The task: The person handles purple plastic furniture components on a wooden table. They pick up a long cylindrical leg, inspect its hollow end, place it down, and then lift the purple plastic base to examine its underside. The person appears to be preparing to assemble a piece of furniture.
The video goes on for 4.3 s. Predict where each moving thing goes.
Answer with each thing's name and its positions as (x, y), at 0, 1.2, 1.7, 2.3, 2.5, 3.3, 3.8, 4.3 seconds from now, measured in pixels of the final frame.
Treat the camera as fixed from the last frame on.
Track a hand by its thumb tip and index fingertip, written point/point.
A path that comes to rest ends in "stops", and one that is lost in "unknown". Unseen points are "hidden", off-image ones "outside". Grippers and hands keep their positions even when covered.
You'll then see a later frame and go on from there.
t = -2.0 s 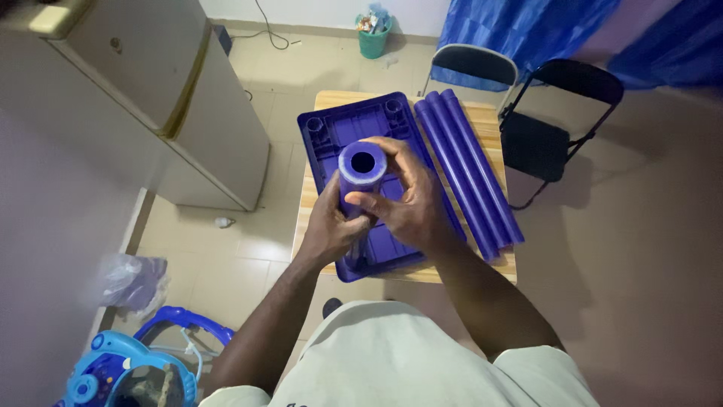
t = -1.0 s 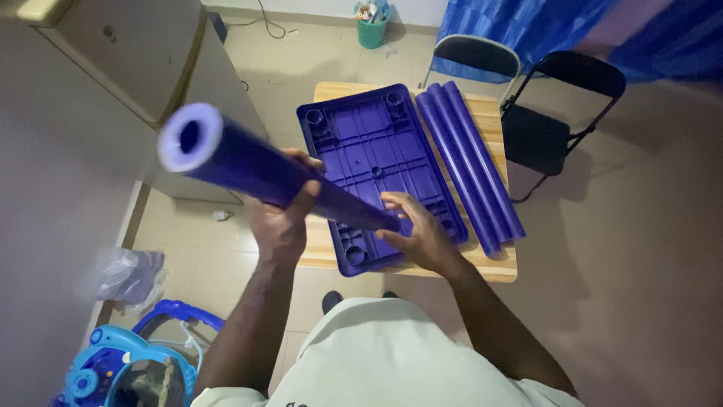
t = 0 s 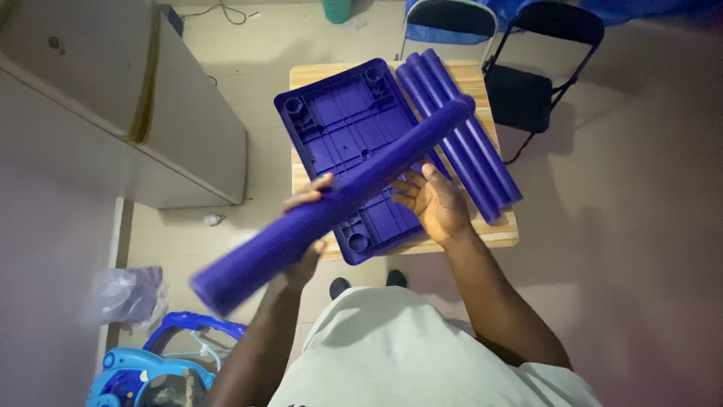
purple cylindrical plastic leg: (348, 194) (373, 187) (438, 168) (523, 171) (518, 163) (506, 141) (493, 135) (498, 124)
left hand: (330, 244)/(318, 196) (353, 152)/(357, 156) (383, 148)/(379, 155) (458, 187)/(446, 180) (461, 189)/(449, 180) (473, 204)/(467, 185) (476, 201)/(463, 186) (477, 196)/(463, 185)
right hand: (430, 167)/(407, 154) (410, 265)/(424, 211) (455, 266)/(471, 231) (487, 268)/(499, 237) (483, 262)/(497, 233) (483, 227)/(497, 209) (465, 201)/(478, 187) (455, 193)/(471, 177)

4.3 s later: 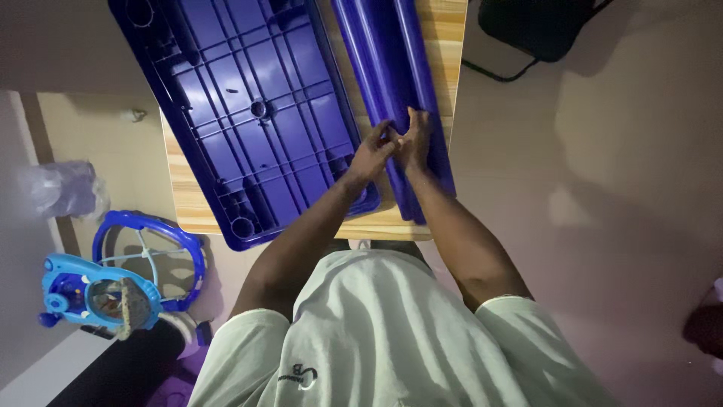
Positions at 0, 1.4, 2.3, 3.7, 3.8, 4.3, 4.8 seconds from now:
purple cylindrical plastic leg: (381, 77) (376, 79) (261, 127) stops
purple ribbed plastic table base: (260, 110) (260, 110) (246, 105) (231, 98) (228, 99) (174, 81) (145, 119)
left hand: (401, 137)/(394, 114) (388, 161)/(383, 118) (236, 183)/(202, 176) (203, 195)/(215, 197) (201, 193)/(213, 200) (145, 187)/(165, 194) (87, 202)/(115, 194)
right hand: (385, 123)/(409, 101) (421, 118)/(459, 91) (366, 151)/(374, 130) (363, 148)/(376, 153) (361, 146)/(371, 148) (377, 96)/(373, 91) (398, 117)/(378, 112)

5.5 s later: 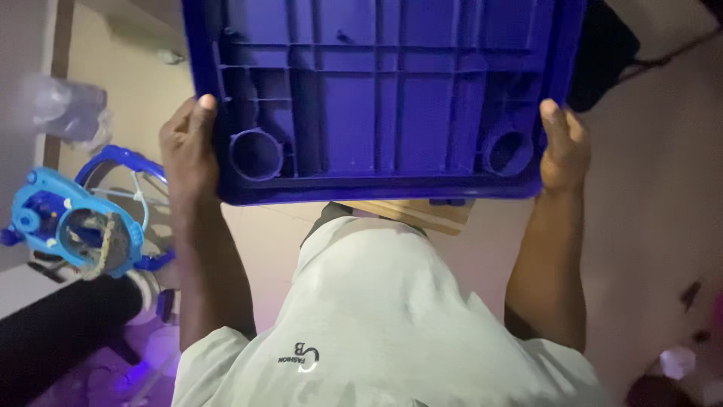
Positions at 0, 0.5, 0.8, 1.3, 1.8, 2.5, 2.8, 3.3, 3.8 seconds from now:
purple ribbed plastic table base: (390, 23) (382, 10) (395, 0) (429, 13) (430, 72) (444, 20) (478, 20) outside outside
left hand: (207, 99)/(218, 121) (218, 120)/(226, 97) (234, 142)/(240, 110) (267, 110)/(288, 93) (297, 134)/(312, 109) (334, 147)/(341, 131) (315, 162)/(347, 129) (235, 102)/(265, 85) (235, 134)/(217, 74)
right hand: (548, 102)/(537, 112) (543, 105)/(531, 118) (569, 68)/(549, 46) (622, 22)/(627, 58) (541, 58)/(566, 33) (461, 215)/(440, 179) (521, 198)/(527, 168) (596, 184)/(603, 136) (533, 73)/(540, 73)

